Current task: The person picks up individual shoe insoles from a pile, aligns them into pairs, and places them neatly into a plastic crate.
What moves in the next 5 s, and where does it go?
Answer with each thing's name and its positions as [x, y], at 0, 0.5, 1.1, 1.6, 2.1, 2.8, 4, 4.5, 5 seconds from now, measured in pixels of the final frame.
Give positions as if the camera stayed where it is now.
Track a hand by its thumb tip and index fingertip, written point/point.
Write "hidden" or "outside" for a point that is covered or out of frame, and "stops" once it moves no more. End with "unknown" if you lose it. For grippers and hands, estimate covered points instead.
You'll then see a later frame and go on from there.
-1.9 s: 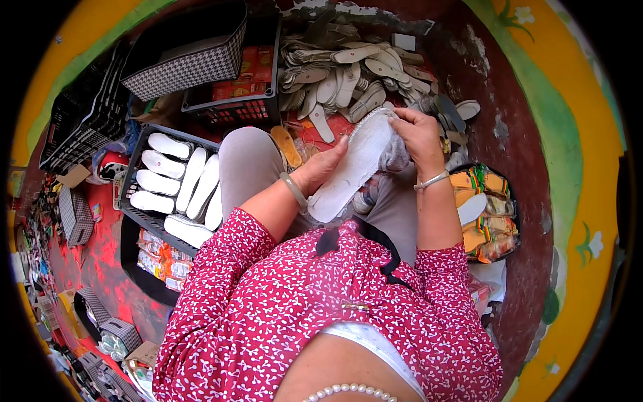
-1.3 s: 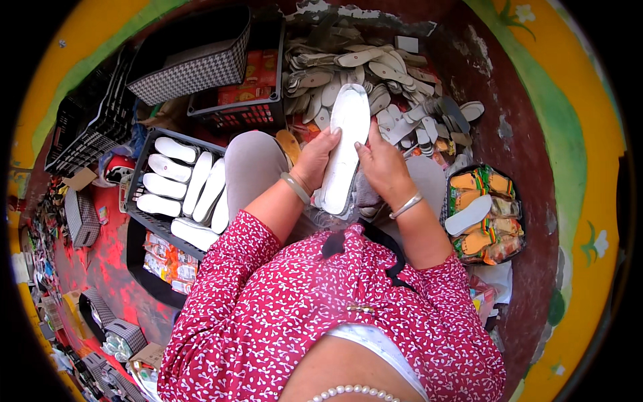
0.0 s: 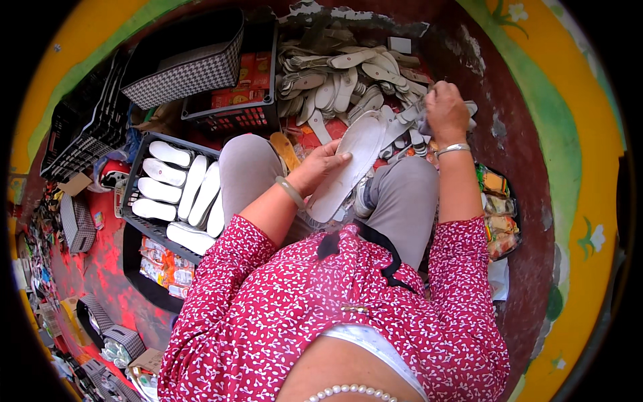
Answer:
pair of white insoles: [348, 166] [348, 169] [330, 134] [299, 80] [302, 78] [296, 82] [297, 80] [328, 96] [307, 114]
grey cloth rag: [423, 123] [426, 126] [428, 130] [355, 151] [340, 150] [339, 153] [361, 150] [360, 155] [356, 179]
left hand: [350, 155]/[356, 147] [352, 157]/[359, 151] [321, 120]/[329, 115] [284, 68]/[286, 61] [299, 72]/[304, 66] [300, 83]/[303, 75] [299, 75]/[305, 67] [326, 84]/[339, 79] [290, 78]/[302, 59]
right hand: [430, 91]/[436, 93] [381, 120]/[386, 119] [430, 101]/[430, 96] [349, 106]/[343, 114] [335, 115]/[328, 115] [331, 125]/[333, 121] [360, 126]/[356, 125] [346, 126]/[342, 128] [336, 155]/[334, 158]

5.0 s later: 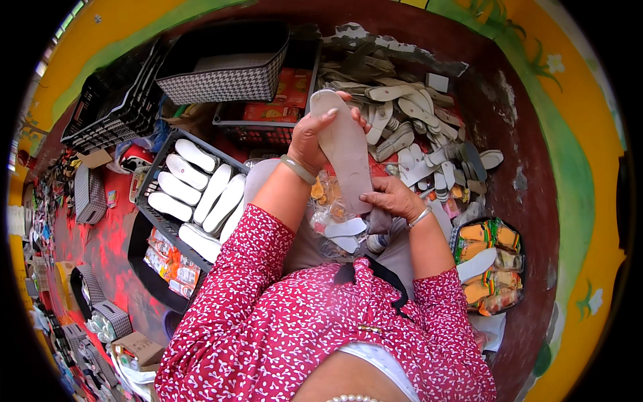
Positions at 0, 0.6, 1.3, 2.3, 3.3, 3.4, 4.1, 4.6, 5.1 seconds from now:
pair of white insoles: [345, 151] [363, 152] [365, 138] [379, 167] [363, 142] [364, 151] [346, 147] [329, 129] [363, 160]
grey cloth rag: [379, 219] [399, 220] [411, 177] [379, 145] [418, 157] [435, 136] [348, 132] [356, 215] [356, 157]
left hand: [336, 114]/[349, 96] [289, 85]/[288, 72] [368, 142]/[373, 124] [378, 178]/[392, 156] [360, 129]/[367, 121] [364, 134]/[375, 132] [338, 123]/[353, 124] [328, 111]/[333, 115] [368, 146]/[379, 153]
right hand: [364, 193]/[361, 195] [386, 191]/[382, 194] [426, 142]/[416, 144] [384, 161]/[382, 152] [436, 147]/[430, 136] [458, 118]/[452, 107] [350, 158]/[348, 148] [364, 217]/[359, 208] [354, 188]/[349, 175]

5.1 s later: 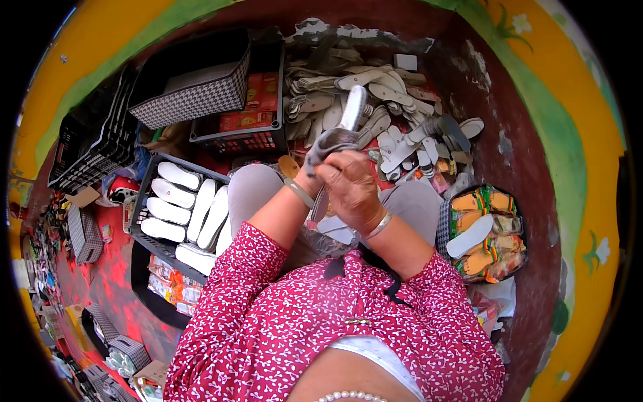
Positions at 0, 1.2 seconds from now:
pair of white insoles: [337, 149] [318, 135]
grey cloth rag: [327, 147] [317, 160]
left hand: [338, 135]/[350, 139] [313, 118]/[327, 119]

